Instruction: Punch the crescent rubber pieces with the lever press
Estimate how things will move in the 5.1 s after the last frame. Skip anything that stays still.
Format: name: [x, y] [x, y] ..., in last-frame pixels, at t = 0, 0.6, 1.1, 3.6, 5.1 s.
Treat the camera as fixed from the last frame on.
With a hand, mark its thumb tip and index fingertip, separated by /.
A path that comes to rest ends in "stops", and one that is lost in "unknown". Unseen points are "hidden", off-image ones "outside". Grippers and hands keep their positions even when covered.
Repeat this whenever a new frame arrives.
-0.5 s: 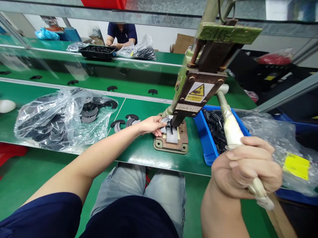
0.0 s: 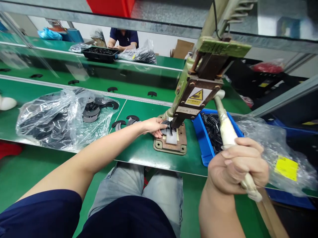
tape-wrapped press lever: [230, 137] [283, 84] stops
grey crescent rubber piece: [165, 125] [154, 135] [157, 159] hidden hidden
black crescent rubber piece with clip: [171, 130] [162, 136] [166, 159] hidden hidden
left hand: [169, 127]/[165, 127] [161, 132]/[154, 137] [163, 156]/[158, 159] [188, 185]/[185, 179] [186, 174]/[182, 169]
right hand: [241, 161]/[231, 168] [217, 136]/[240, 122] [164, 158]/[163, 159] [225, 118]/[229, 118] unknown

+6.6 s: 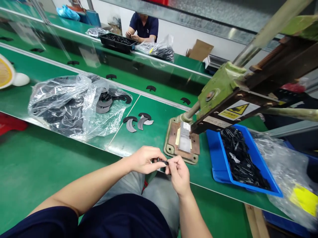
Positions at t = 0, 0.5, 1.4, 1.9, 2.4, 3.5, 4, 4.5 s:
tape-wrapped press lever: [296, 114] [296, 114] [296, 114] hidden outside [278, 168] [274, 166] [269, 165]
small black plastic clip: [162, 163] [162, 157] [165, 161] [181, 134] [187, 135] hidden hidden hidden
grey crescent rubber piece: [130, 126] [130, 126] [130, 126] [130, 126] [130, 126] hidden hidden [146, 120]
left hand: [165, 166]/[166, 162] [163, 161]/[165, 157] [163, 163]/[165, 160] [180, 135]/[181, 134] [179, 137]/[183, 137] [133, 121]/[135, 114] [138, 119]/[137, 117] [154, 119]/[150, 122]

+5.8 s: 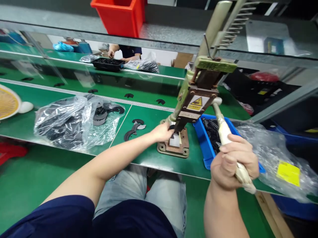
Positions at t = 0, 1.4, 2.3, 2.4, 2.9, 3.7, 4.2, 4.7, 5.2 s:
tape-wrapped press lever: [227, 138] [227, 137] [226, 137] [226, 138] [226, 138] [268, 127] [316, 93] stops
small black plastic clip: hidden hidden hidden hidden hidden [171, 132] [160, 147] [162, 157] hidden
grey crescent rubber piece: [172, 130] [174, 134] [174, 134] [174, 134] [174, 134] [173, 133] [162, 148] [165, 156] [162, 152]
black crescent rubber piece: [139, 121] [140, 114] [169, 127] [169, 127] [169, 127] [167, 132] [149, 148] [153, 157] [155, 161]
left hand: [176, 132]/[174, 131] [145, 117]/[141, 117] [175, 128]/[167, 129] [175, 128]/[168, 129] [174, 129]/[169, 128] [173, 128]/[169, 130] [159, 142]/[152, 146] [164, 149]/[157, 152] [162, 154]/[154, 158]
right hand: [227, 154]/[226, 158] [228, 154]/[227, 158] [230, 155]/[227, 160] [230, 155]/[227, 160] [230, 155]/[226, 160] [268, 130]/[276, 116] [165, 154]/[168, 145] [163, 157]/[162, 156] [163, 161]/[164, 162]

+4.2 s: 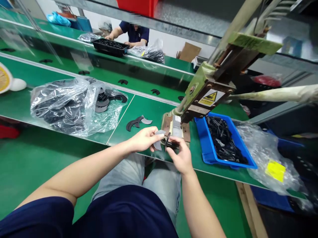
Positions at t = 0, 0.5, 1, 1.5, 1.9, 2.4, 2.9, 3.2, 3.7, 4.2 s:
small black plastic clip: [165, 140] [167, 149] hidden hidden hidden hidden hidden hidden hidden hidden
grey crescent rubber piece: [168, 141] [171, 149] [167, 145] [169, 154] [190, 152] hidden hidden hidden hidden hidden
black crescent rubber piece: [158, 139] [161, 148] [162, 153] [165, 156] [186, 151] hidden hidden hidden hidden hidden
left hand: [166, 135]/[157, 138] [171, 142]/[162, 145] [168, 146]/[159, 150] [172, 147]/[162, 148] [181, 154]/[184, 147] [197, 180]/[189, 173] [195, 179]/[189, 173] stops
right hand: [169, 146]/[172, 139] [168, 149]/[167, 149] [166, 153]/[167, 154] [172, 157]/[169, 155] [197, 149]/[193, 146] [230, 111]/[229, 115] [229, 119]/[229, 120] [228, 140]/[226, 137] [222, 148]/[220, 143] [219, 145]/[222, 144]

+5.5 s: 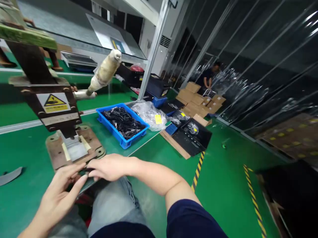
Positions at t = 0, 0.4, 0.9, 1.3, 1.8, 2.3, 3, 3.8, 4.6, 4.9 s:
tape-wrapped press lever: [103, 74] [103, 74] [103, 74] [103, 74] [103, 74] [103, 109] [101, 119] [100, 119] [102, 120] [103, 119]
small black plastic clip: [85, 171] [71, 191] [67, 197] [68, 194] [64, 139] [67, 140] hidden hidden hidden hidden
black crescent rubber piece: outside outside outside outside outside outside outside outside [59, 143] [61, 141]
left hand: [83, 178]/[81, 167] [66, 195]/[67, 190] [63, 203]/[62, 195] [70, 195]/[65, 197] [59, 143]/[61, 142] [63, 143]/[72, 141] outside outside [70, 136]/[64, 141] [67, 136]/[63, 142]
right hand: [84, 178]/[91, 174] [77, 190]/[76, 185] [77, 193]/[73, 190] [79, 191]/[65, 195] [96, 105]/[105, 81] [95, 109]/[105, 117] [103, 134]/[110, 134] [101, 134]/[107, 133] stops

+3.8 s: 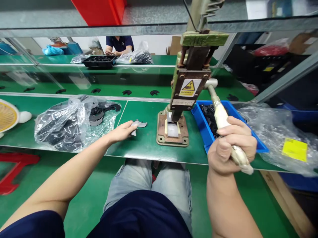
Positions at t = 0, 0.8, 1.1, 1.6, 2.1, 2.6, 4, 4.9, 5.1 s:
tape-wrapped press lever: [223, 122] [225, 124] [226, 123] [223, 121] [223, 122] [223, 122] [247, 116] [295, 50] [295, 50]
small black plastic clip: hidden hidden hidden hidden hidden hidden [170, 123] [160, 142] [162, 143]
black crescent rubber piece: [134, 128] [170, 124] [171, 124] [170, 123] [171, 124] [171, 124] [171, 123] [152, 148] [152, 142]
grey crescent rubber piece: [134, 126] [134, 126] [134, 126] [134, 126] [133, 123] [148, 119] [165, 123] [153, 141] [157, 140]
left hand: [139, 126]/[133, 130] [174, 121]/[169, 123] [171, 120]/[167, 123] [174, 122]/[171, 123] [137, 126]/[132, 120] [149, 117]/[145, 124] [170, 121]/[166, 123] [157, 140]/[152, 137] [161, 142]/[153, 148]
right hand: [222, 141]/[223, 141] [222, 143]/[222, 142] [220, 143]/[222, 142] [221, 142]/[223, 142] [220, 140]/[225, 140] [220, 140]/[224, 141] [243, 126]/[251, 114] [166, 147]/[164, 145] [165, 149]/[164, 147]

